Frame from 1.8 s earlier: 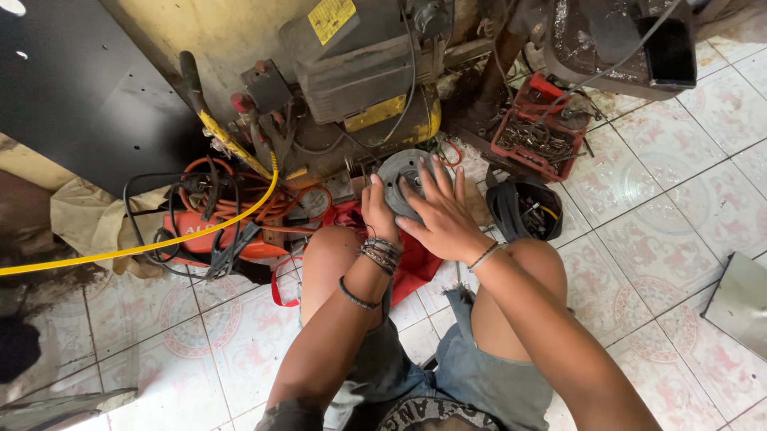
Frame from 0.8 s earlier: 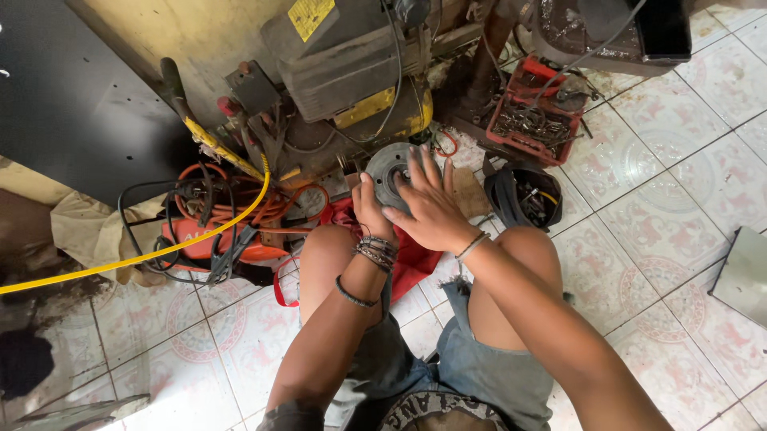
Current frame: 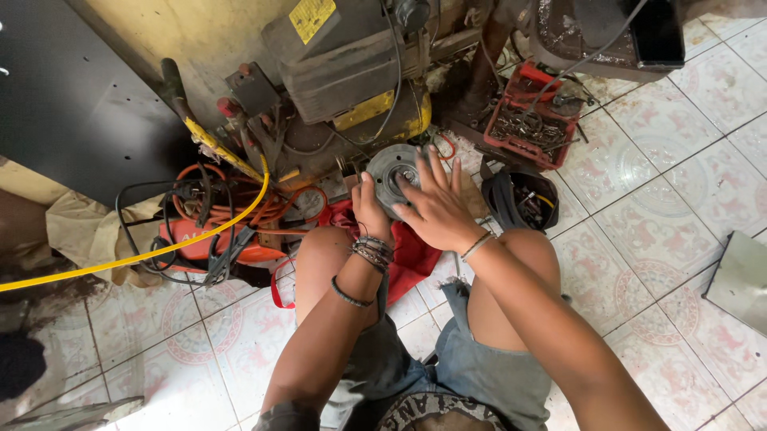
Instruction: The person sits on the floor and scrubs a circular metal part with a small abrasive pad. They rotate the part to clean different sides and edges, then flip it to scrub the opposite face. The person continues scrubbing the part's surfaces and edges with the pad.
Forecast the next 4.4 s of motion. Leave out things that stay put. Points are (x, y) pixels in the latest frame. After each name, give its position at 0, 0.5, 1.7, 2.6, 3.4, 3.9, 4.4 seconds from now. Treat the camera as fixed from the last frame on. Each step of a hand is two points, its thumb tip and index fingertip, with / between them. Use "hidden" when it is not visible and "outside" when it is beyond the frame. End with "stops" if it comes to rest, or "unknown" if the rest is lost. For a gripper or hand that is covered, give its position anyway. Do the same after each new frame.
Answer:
round finned metal cylinder head: (399, 180) (413, 196) (421, 211) (424, 219) stops
left hand: (364, 174)/(371, 182) (379, 165)/(394, 173) (397, 183)/(382, 191) (402, 185)/(403, 189) (391, 178)/(390, 188) stops
right hand: (394, 204)/(400, 182) (416, 196)/(423, 156) (428, 206)/(425, 172) (426, 214)/(430, 182) (423, 207)/(432, 179) stops

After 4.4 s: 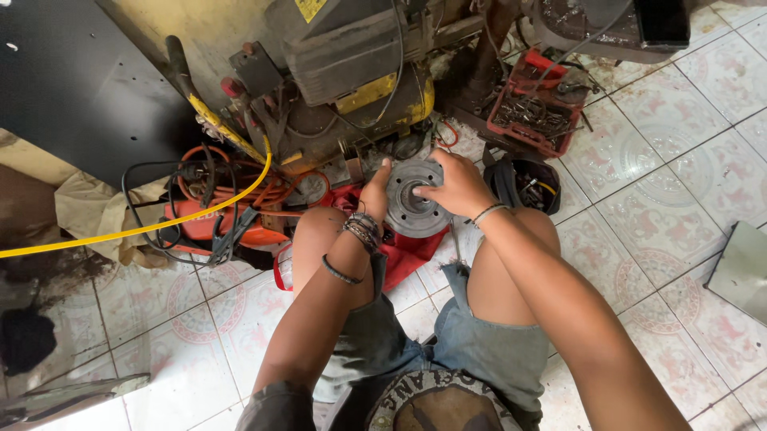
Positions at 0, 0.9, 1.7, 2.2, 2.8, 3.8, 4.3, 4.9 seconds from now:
round finned metal cylinder head: (418, 199) (416, 192) (423, 198) (423, 199) (421, 193) (407, 170) stops
right hand: (420, 190)/(429, 162) (413, 187)/(422, 156) (419, 193)/(424, 163) (421, 193)/(425, 166) (424, 181)/(425, 158) (401, 193)/(408, 171) (409, 190)/(417, 186) (392, 193)/(407, 177)

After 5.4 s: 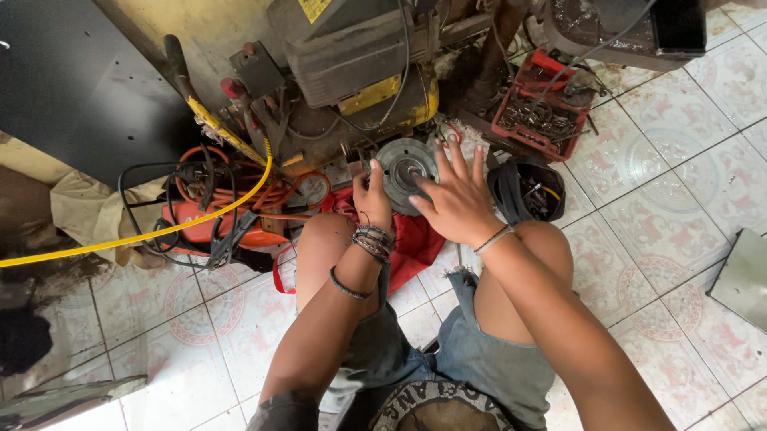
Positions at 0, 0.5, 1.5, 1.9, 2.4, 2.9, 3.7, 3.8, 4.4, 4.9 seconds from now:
small gray abrasive pad: (416, 177) (408, 184) (415, 179) (419, 179) (404, 180) (396, 178) (398, 174) (401, 171) (415, 174) (407, 187)
left hand: (376, 159)/(373, 171) (372, 156)/(364, 156) (371, 158)/(367, 166) (376, 158)/(371, 165) (370, 157)/(372, 164) (369, 162)/(377, 172) (375, 163)/(380, 176) (372, 162)/(379, 175) (366, 159)/(373, 167) (368, 162)/(380, 172)
right hand: (411, 197)/(420, 180) (403, 200)/(403, 185) (416, 198)/(418, 183) (411, 193)/(422, 182) (393, 207)/(400, 183) (395, 213)/(393, 178) (399, 203)/(397, 177) (401, 201)/(400, 172) (417, 190)/(414, 177) (404, 198)/(406, 193)

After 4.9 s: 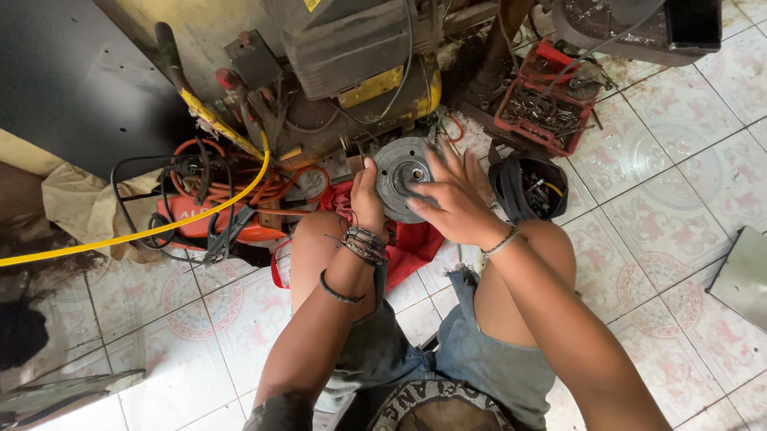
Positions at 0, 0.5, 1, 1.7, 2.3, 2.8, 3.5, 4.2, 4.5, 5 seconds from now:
round finned metal cylinder head: (409, 177) (405, 171) (408, 175) (406, 166) (407, 166) (404, 165) (427, 188) (424, 193) stops
small gray abrasive pad: (411, 186) (407, 177) (412, 180) (410, 163) (409, 167) (411, 160) hidden hidden hidden hidden
left hand: (371, 159)/(382, 169) (369, 161)/(377, 172) (375, 163)/(379, 174) (379, 159)/(378, 169) (378, 160)/(377, 167) (369, 157)/(374, 165) (397, 156)/(394, 161) (390, 163)/(394, 171) (393, 160)/(394, 167) (393, 167)/(398, 175)
right hand: (408, 197)/(410, 191) (402, 191)/(405, 181) (405, 188)/(410, 184) (399, 179)/(406, 163) (400, 184)/(405, 166) (403, 177)/(409, 163) (428, 176)/(445, 152) (426, 182)/(441, 159) stops

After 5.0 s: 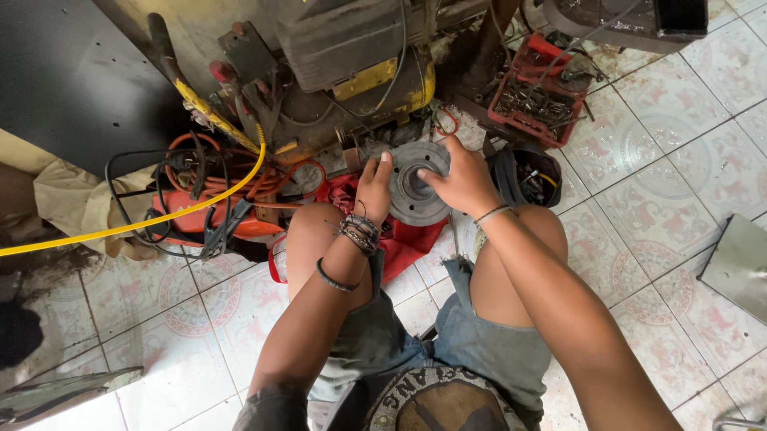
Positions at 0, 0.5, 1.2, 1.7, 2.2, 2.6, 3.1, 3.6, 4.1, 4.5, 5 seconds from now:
round finned metal cylinder head: (419, 183) (420, 185) (421, 186) (422, 183) (421, 184) (422, 181) (424, 183) (419, 172) (414, 168) stops
left hand: (387, 156)/(392, 165) (388, 157)/(388, 168) (393, 157)/(388, 164) (391, 153)/(384, 163) (388, 153)/(385, 162) (389, 152)/(385, 162) (390, 153)/(390, 163) (381, 154)/(385, 164) (378, 151)/(380, 156) (377, 150)/(380, 157) (373, 150)/(374, 156)
right hand: (425, 172)/(436, 148) (424, 175)/(439, 149) (426, 176)/(436, 154) (430, 174)/(440, 151) (435, 171)/(435, 149) (423, 172)/(436, 145) (422, 172)/(441, 146) (425, 168)/(434, 134) (420, 163)/(431, 132) (430, 158)/(436, 131) (434, 166)/(443, 160)

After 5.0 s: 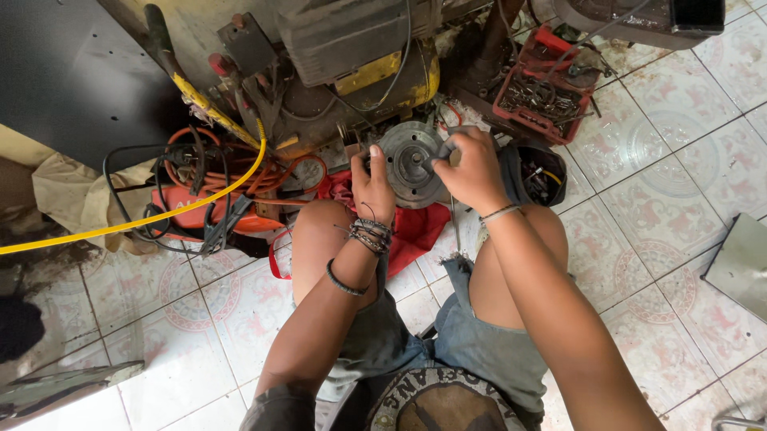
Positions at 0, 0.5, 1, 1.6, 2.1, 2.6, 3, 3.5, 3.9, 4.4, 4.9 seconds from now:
round finned metal cylinder head: (412, 163) (418, 165) (407, 161) (401, 157) (406, 160) (403, 160) (411, 158) (415, 163) (411, 161) (463, 164) (448, 166)
small gray abrasive pad: (441, 152) (418, 156) (413, 157) (407, 157) (411, 155) (414, 154) (467, 125) (424, 152) (451, 132) (461, 127) (474, 121)
left hand: (374, 147)/(375, 153) (379, 156)/(382, 163) (364, 143)/(372, 153) (368, 140)/(370, 150) (377, 148)/(379, 160) (370, 144)/(373, 154) (365, 141)/(388, 139) (365, 157)/(375, 157) (383, 144)/(376, 133) (468, 220)/(416, 125) (402, 162)/(436, 155)
right hand: (437, 164)/(445, 157) (420, 156)/(437, 136) (433, 159)/(441, 124) (402, 186)/(407, 162) (399, 183)/(410, 160) (411, 178)/(417, 160) (461, 129)/(458, 113) (428, 160)/(431, 146) (439, 133)/(446, 135) (494, 118)/(482, 125) (492, 112)/(486, 124)

